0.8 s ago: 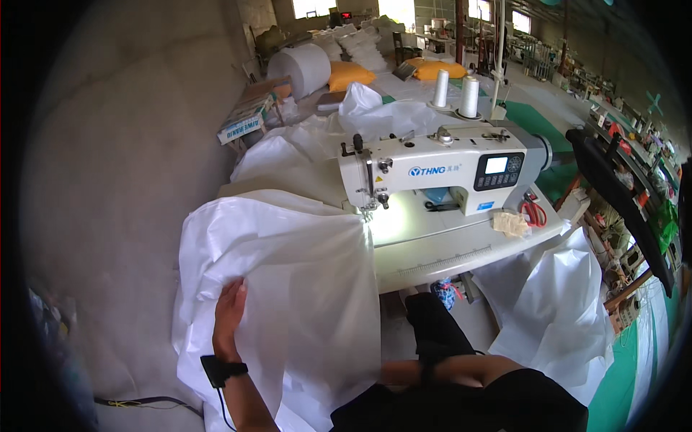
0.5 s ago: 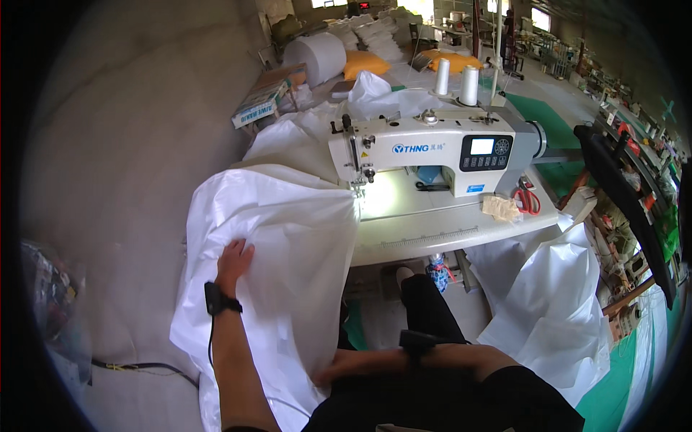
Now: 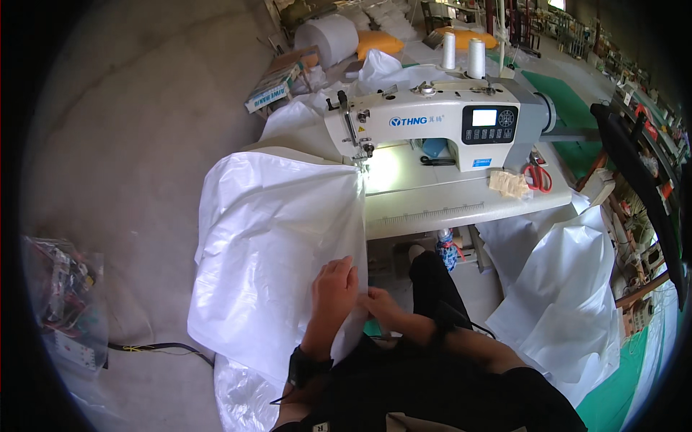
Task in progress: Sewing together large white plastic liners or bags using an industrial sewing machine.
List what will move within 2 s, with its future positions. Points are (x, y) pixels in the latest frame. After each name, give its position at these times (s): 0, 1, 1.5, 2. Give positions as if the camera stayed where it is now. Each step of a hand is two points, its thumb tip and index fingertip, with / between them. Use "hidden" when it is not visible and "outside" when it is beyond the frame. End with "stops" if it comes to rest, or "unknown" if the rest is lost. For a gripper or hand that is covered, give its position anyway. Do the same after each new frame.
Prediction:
left hand: (346, 269)/(343, 256) (350, 295)/(341, 282) (355, 315)/(344, 310) (364, 334)/(366, 331)
right hand: (355, 304)/(350, 305) (369, 296)/(364, 301) stops

